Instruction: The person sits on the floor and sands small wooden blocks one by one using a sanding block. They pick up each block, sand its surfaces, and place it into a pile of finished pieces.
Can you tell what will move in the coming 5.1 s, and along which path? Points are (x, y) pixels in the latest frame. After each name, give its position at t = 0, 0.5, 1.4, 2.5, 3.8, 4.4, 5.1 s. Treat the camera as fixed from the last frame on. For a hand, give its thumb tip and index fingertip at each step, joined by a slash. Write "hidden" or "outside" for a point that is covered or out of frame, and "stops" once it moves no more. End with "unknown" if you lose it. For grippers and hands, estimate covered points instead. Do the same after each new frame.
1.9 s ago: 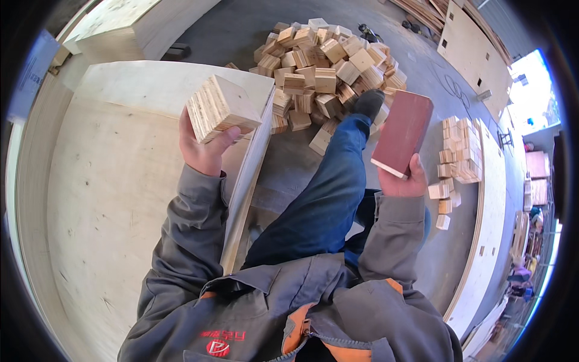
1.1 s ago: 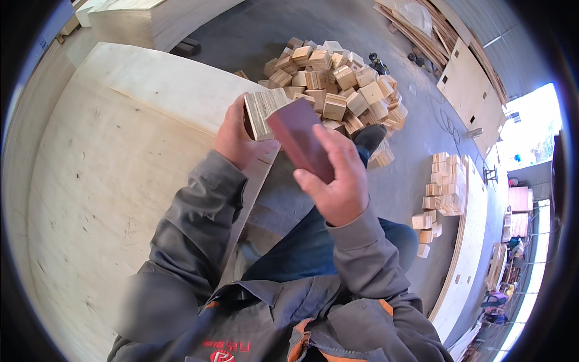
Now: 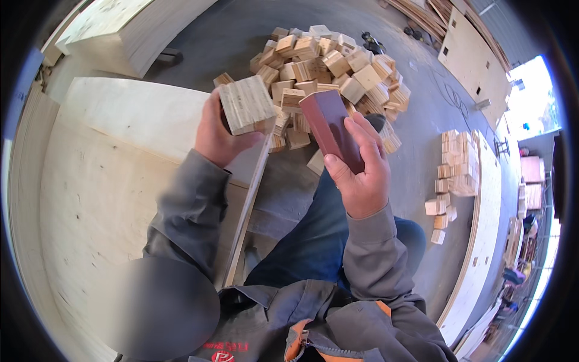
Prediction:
layered plywood cube: (247, 106) (246, 108) (245, 108) (239, 121) (235, 105) (239, 104) (237, 119)
reddish-brown sanding block: (332, 131) (253, 76) (254, 69) (238, 96) (256, 116) (264, 125) (247, 88)
right hand: (329, 159)/(347, 122) (259, 96)/(252, 66) (258, 90)/(253, 60) (247, 122)/(234, 91) (261, 148)/(253, 114) (269, 162)/(259, 125) (300, 257)/(310, 220)

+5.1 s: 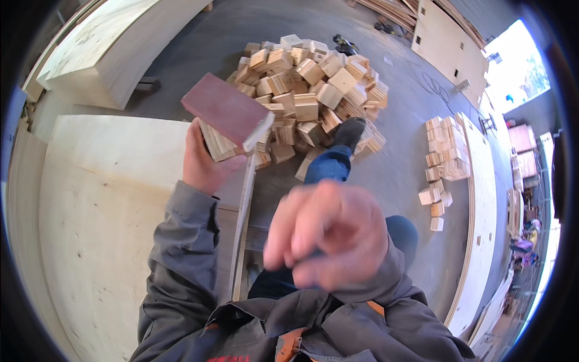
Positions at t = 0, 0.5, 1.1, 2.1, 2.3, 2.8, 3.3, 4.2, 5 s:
layered plywood cube: (222, 143) (216, 142) (215, 141) (216, 135) (222, 136) (219, 140) (218, 139) (234, 137) (232, 139)
left hand: (241, 159)/(212, 117) (237, 158)/(210, 115) (240, 157)/(213, 113) (238, 148)/(211, 109) (242, 149)/(213, 110) (240, 153)/(212, 112) (239, 154)/(211, 116) (256, 158)/(219, 112) (253, 153)/(220, 110)
right hand: (295, 276)/(298, 242) outside (384, 360)/(360, 357) (381, 312)/(360, 298) (372, 327)/(354, 310) (331, 357)/(311, 336) (315, 356)/(293, 327) (234, 126)/(234, 78) (232, 131)/(231, 97)

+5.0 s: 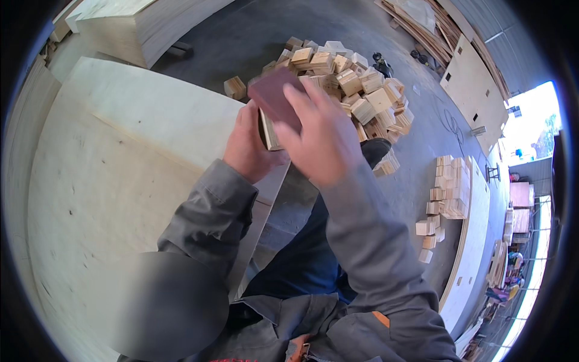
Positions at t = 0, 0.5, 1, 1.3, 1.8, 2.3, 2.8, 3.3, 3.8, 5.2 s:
layered plywood cube: (271, 131) (272, 116) (239, 122) (256, 109) (267, 124) (281, 123) (265, 140) (281, 123) (281, 123) (275, 127)
reddish-brown sanding block: (281, 102) (292, 158) (269, 90) (281, 128) (300, 134) (290, 78) (274, 122) (313, 109) (336, 154) (343, 162)
left hand: (289, 150)/(267, 99) (282, 143)/(259, 103) (253, 141)/(238, 101) (262, 136)/(249, 101) (282, 154)/(261, 103) (284, 153)/(263, 101) (286, 147)/(267, 103) (285, 151)/(260, 101) (282, 146)/(263, 100) (278, 150)/(265, 99)
right hand: (282, 125)/(291, 90) (290, 192)/(298, 147) (266, 123)/(279, 92) (280, 166)/(291, 130) (302, 165)/(301, 124) (294, 97)/(293, 66) (282, 155)/(273, 115) (317, 107)/(316, 91) (345, 157)/(341, 139) (344, 174)/(355, 148)

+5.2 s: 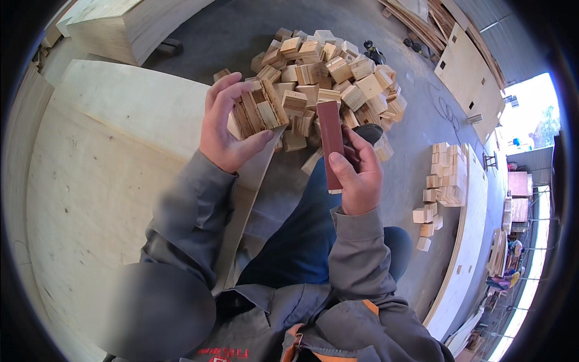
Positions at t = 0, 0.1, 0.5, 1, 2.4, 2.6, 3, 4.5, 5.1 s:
layered plywood cube: (260, 110) (260, 110) (263, 107) (263, 107) (256, 106) (253, 108) (247, 108) (255, 109) (247, 103)
reddish-brown sanding block: (332, 145) (332, 148) (331, 151) (332, 152) (330, 145) (320, 141) (286, 114) (295, 127) (275, 128)
left hand: (265, 133)/(251, 84) (265, 133)/(254, 89) (246, 105)/(246, 93) (259, 124)/(262, 114) (270, 141)/(229, 84) (273, 145)/(231, 87) (268, 133)/(239, 91) (270, 137)/(245, 90) (276, 137)/(249, 93)
right hand: (332, 156)/(344, 131) (332, 157)/(344, 132) (331, 161)/(344, 136) (332, 162)/(345, 139) (324, 158)/(342, 132) (310, 162)/(329, 132) (281, 140)/(279, 111) (290, 154)/(292, 122) (278, 157)/(274, 123)

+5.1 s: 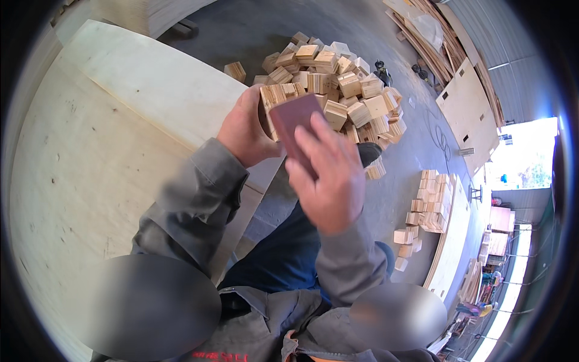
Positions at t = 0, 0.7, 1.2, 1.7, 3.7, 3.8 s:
layered plywood cube: (274, 103) (285, 105) (270, 108) (283, 113) (292, 114) (289, 115)
reddish-brown sanding block: (301, 134) (298, 148) (300, 124) (305, 70) (320, 97) (321, 108)
right hand: (297, 163)/(302, 130) (291, 177)/(295, 145) (292, 152)/(297, 119) (302, 91)/(308, 66) (322, 101)/(328, 82) (323, 114)/(330, 92)

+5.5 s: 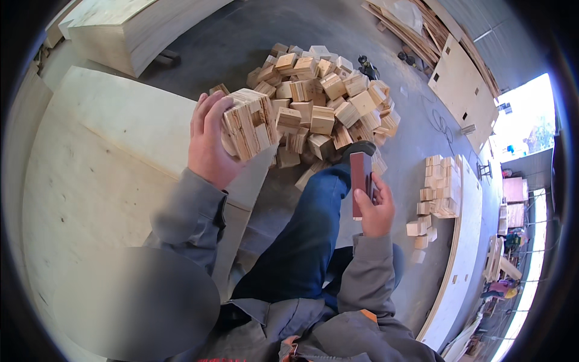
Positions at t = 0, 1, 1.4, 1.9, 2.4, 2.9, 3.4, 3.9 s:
layered plywood cube: (249, 125) (245, 138) (243, 139) (243, 139) (244, 134) (249, 130) (252, 130) (258, 133)
reddish-brown sanding block: (362, 185) (356, 191) (355, 192) (351, 193) (345, 182) (279, 160) (282, 160) (272, 91)
left hand: (249, 150)/(228, 98) (246, 155)/(242, 145) (238, 133)/(230, 128) (199, 111)/(171, 87) (253, 166)/(220, 101) (270, 161)/(242, 117) (266, 161)/(241, 119) (270, 159)/(243, 113)
right hand: (359, 191)/(372, 173) (353, 197)/(367, 179) (351, 199)/(366, 181) (347, 201)/(360, 183) (339, 194)/(355, 171) (278, 188)/(277, 160) (280, 189)/(280, 157) (270, 111)/(274, 84)

